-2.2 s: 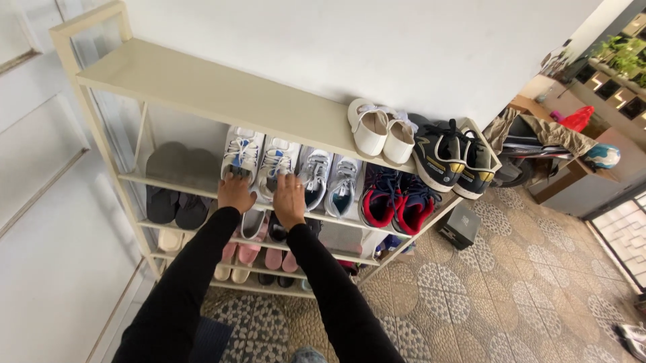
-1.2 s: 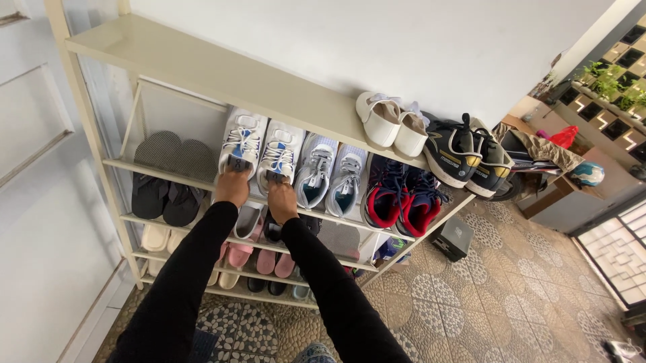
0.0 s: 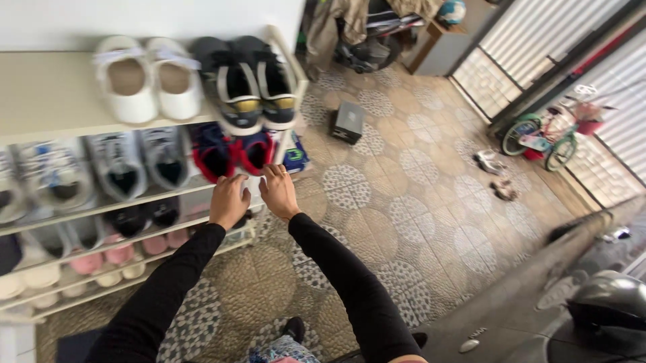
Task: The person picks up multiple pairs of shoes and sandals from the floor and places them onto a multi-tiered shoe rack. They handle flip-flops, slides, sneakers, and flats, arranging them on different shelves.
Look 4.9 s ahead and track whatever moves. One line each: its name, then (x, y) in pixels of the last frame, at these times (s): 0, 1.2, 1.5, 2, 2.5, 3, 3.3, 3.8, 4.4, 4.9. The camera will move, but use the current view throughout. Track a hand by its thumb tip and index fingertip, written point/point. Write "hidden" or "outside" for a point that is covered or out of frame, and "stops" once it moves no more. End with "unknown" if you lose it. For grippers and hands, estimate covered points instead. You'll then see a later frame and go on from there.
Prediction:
small pink child's sneaker: (499, 189) (499, 189) (499, 189) (499, 189) (499, 189) (499, 189) (499, 189) (499, 189) (431, 197) (428, 201)
small pink child's sneaker: (508, 192) (508, 192) (508, 192) (508, 192) (508, 192) (508, 192) (508, 192) (508, 192) (440, 214) (434, 220)
left hand: (247, 191)/(248, 178) (443, 172)/(447, 164) (464, 171)/(469, 164) (481, 194)/(482, 187) (469, 184)/(468, 181) (461, 193)/(461, 189) (446, 206)/(445, 201) (418, 222)/(415, 219) (409, 220)/(410, 216) (411, 215)/(410, 216)
right hand: (263, 180)/(260, 174) (462, 179)/(474, 171) (480, 180)/(497, 173) (508, 211)/(527, 201) (489, 202)/(510, 197) (481, 210)/(496, 206) (463, 218)/(473, 215) (440, 234)/(447, 234) (419, 240)/(424, 241) (418, 236)/(421, 237)

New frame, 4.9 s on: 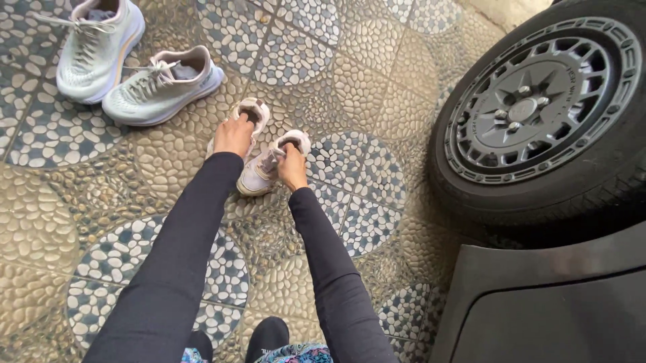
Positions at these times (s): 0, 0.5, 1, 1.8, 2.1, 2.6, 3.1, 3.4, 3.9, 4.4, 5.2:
small pink child's sneaker: (240, 126) (209, 140) outside hidden outside outside outside outside outside outside outside
small pink child's sneaker: (271, 164) (262, 164) (147, 82) outside outside outside outside outside outside outside outside
left hand: (246, 130)/(247, 132) (235, 121)/(240, 125) (114, 7)/(120, 11) outside outside outside outside outside outside outside outside
right hand: (277, 155)/(283, 150) (280, 145)/(282, 139) (207, 27)/(201, 14) outside outside outside outside outside outside outside outside

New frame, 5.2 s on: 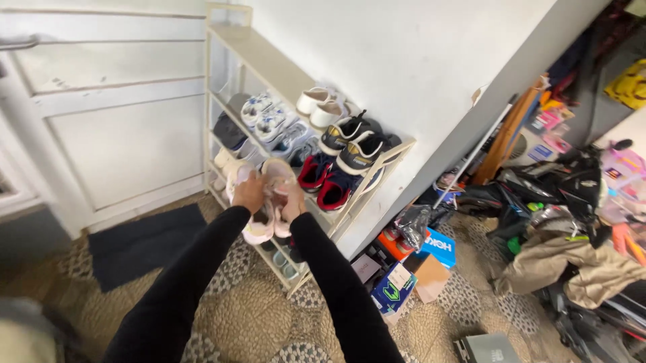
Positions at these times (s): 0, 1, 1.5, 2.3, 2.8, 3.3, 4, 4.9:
small pink child's sneaker: (250, 205) (255, 207) (262, 215) (271, 198) (280, 194) (279, 193) (282, 195) (271, 194)
small pink child's sneaker: (282, 194) (279, 227) (275, 230) (288, 218) (299, 210) (299, 211) stops
left hand: (259, 189)/(266, 180) (271, 216)/(281, 201) (273, 216)/(281, 211) (275, 206)/(285, 197) (289, 198)/(297, 187) (290, 198)/(297, 191) (297, 196)/(303, 190) (288, 210)/(288, 200)
right hand: (279, 179)/(279, 184) (289, 223)/(285, 223) (290, 229)/(287, 229) (295, 219)/(297, 220) (307, 209)/(309, 210) (312, 209)/(313, 204) (318, 216)/(320, 214) (297, 215)/(300, 213)

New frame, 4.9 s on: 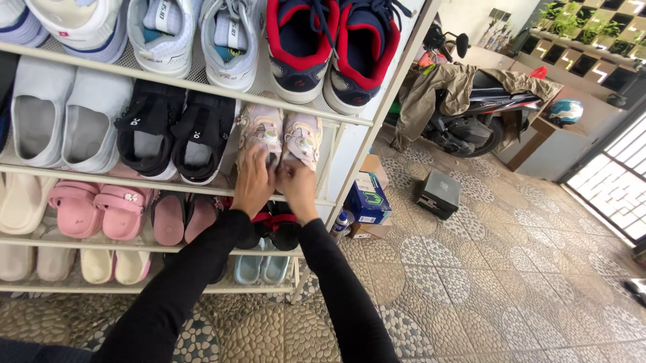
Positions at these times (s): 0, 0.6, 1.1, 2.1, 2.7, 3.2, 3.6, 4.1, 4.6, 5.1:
small pink child's sneaker: (259, 141) (249, 156) (256, 160) (263, 152) (263, 152) hidden hidden hidden hidden hidden
small pink child's sneaker: (300, 148) (293, 163) (294, 171) (307, 147) (307, 147) hidden hidden hidden hidden hidden
left hand: (273, 164)/(267, 148) (264, 190)/(266, 181) (262, 200)/(270, 188) (406, 173)/(409, 157) (543, 178)/(545, 170) (619, 185)/(617, 181) outside outside outside outside
right hand: (281, 167)/(279, 164) (279, 204)/(274, 181) (279, 201)/(274, 189) (416, 172)/(416, 168) (555, 187)/(557, 185) outside outside outside outside outside

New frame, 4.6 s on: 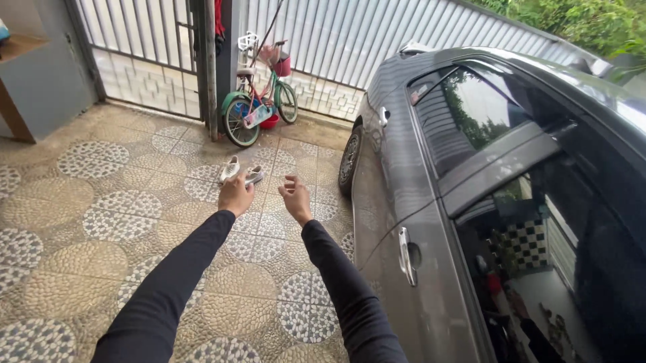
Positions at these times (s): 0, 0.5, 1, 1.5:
left hand: (252, 184)/(249, 178) (242, 174)/(240, 169) (231, 180)/(230, 175) (237, 199)/(234, 200)
right hand: (278, 188)/(284, 177) (269, 175)/(274, 165) (257, 181)/(261, 172) (258, 195)/(261, 189)

